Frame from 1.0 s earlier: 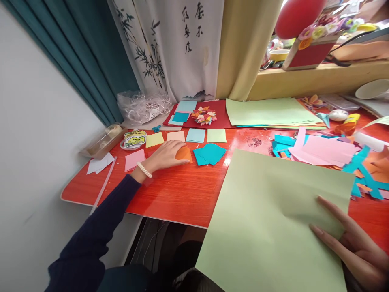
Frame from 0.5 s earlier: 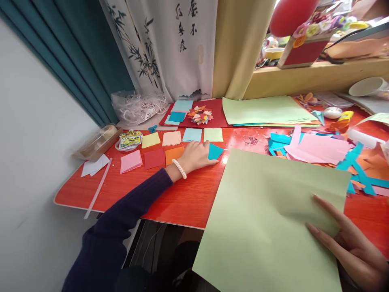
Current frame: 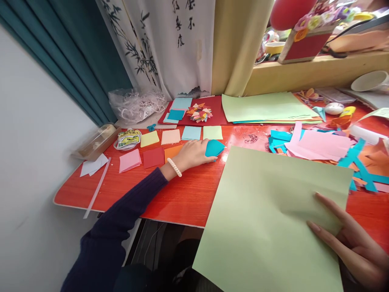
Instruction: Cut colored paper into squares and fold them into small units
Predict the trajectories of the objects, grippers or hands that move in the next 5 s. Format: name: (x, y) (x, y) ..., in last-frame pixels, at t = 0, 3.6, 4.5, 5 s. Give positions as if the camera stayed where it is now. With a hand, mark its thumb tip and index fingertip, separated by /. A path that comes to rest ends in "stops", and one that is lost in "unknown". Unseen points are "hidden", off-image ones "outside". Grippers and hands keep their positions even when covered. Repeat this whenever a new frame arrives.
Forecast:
large light green paper sheet: (275, 221) (268, 105) stops
stack of teal paper squares: (213, 148) (200, 154) stops
stack of peach paper squares: (171, 136) (165, 127) (166, 134) (167, 135)
left hand: (218, 158)/(209, 142) (162, 132)/(165, 120) (165, 134)/(166, 128) unknown

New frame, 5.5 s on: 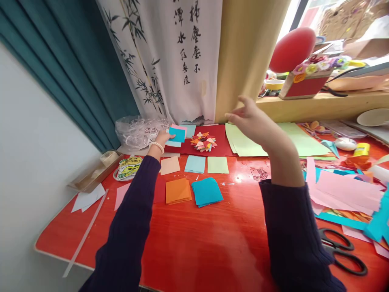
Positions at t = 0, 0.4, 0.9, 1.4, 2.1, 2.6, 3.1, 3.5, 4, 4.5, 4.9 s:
stack of teal paper squares: (207, 191) (207, 191) (207, 191) (207, 191) (209, 197) (211, 214) (212, 236) stops
stack of mixed-color paper squares: (177, 135) (204, 153) (250, 232) (253, 231) (247, 223) (247, 224) (247, 235) (253, 228) (253, 227) (248, 231) (251, 222)
single teal paper square: (177, 135) (200, 166) (249, 235) (253, 233) (245, 227) (246, 227) (248, 240) (260, 228) (262, 231) (254, 238) (263, 231)
left hand: (177, 130)/(177, 127) (198, 167)/(196, 151) (239, 220)/(240, 198) (242, 227)/(249, 218) (208, 207)/(204, 178) (219, 210)/(219, 191) (238, 223)/(232, 213) (237, 220)/(228, 220) (232, 215)/(233, 204) (232, 214)/(224, 214) (226, 207)/(222, 207)
right hand: (225, 116)/(233, 99) (210, 164)/(203, 155) (255, 223)/(263, 196) (258, 231)/(264, 202) (257, 230)/(255, 204) (257, 228)/(257, 202) (251, 229)/(248, 213) (270, 222)/(263, 216) (271, 224)/(264, 219) (263, 228)/(252, 212) (271, 225)/(264, 216)

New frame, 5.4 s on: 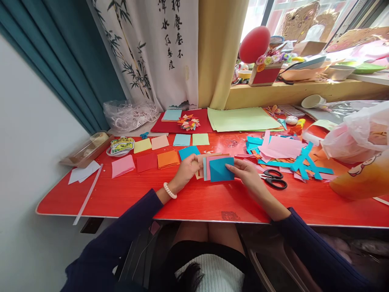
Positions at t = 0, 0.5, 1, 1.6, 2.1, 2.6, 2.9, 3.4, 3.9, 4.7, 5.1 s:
stack of mixed-color paper squares: (218, 168) (219, 168) (220, 170) (219, 171) (215, 174) (218, 179) (224, 152) stops
single teal paper square: (222, 170) (222, 171) (219, 172) (219, 172) (215, 174) (210, 165) (201, 158) (210, 170) (212, 164) (205, 161) (205, 166)
left hand: (207, 161)/(201, 164) (211, 165)/(206, 168) (212, 169)/(212, 166) (213, 172)/(218, 161) (211, 167)/(211, 161) (203, 156)/(199, 160) (194, 151)/(194, 155) (204, 160)/(202, 162) (202, 170)/(206, 166) (203, 163)/(200, 158) (206, 164)/(200, 171)
right hand: (228, 164)/(223, 161) (224, 167)/(228, 163) (221, 172)/(224, 157) (221, 172)/(225, 166) (219, 174)/(213, 172) (220, 171)/(214, 167) (224, 152)/(220, 149) (223, 150)/(223, 143) (215, 163)/(210, 161) (208, 166)/(205, 167) (208, 167)/(206, 172)

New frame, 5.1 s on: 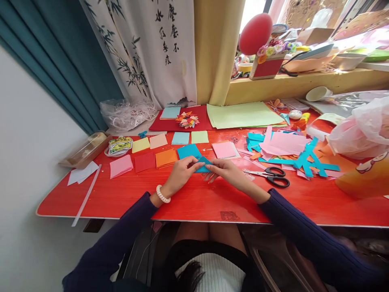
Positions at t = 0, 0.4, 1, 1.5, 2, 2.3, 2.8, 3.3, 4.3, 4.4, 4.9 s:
left hand: (204, 163)/(198, 170) (206, 165)/(200, 168) (203, 162)/(199, 167) (204, 162)/(198, 167) (204, 162)/(198, 167) (205, 163)/(197, 167) (209, 171)/(203, 175) (205, 161)/(199, 167) (210, 163)/(204, 168) stops

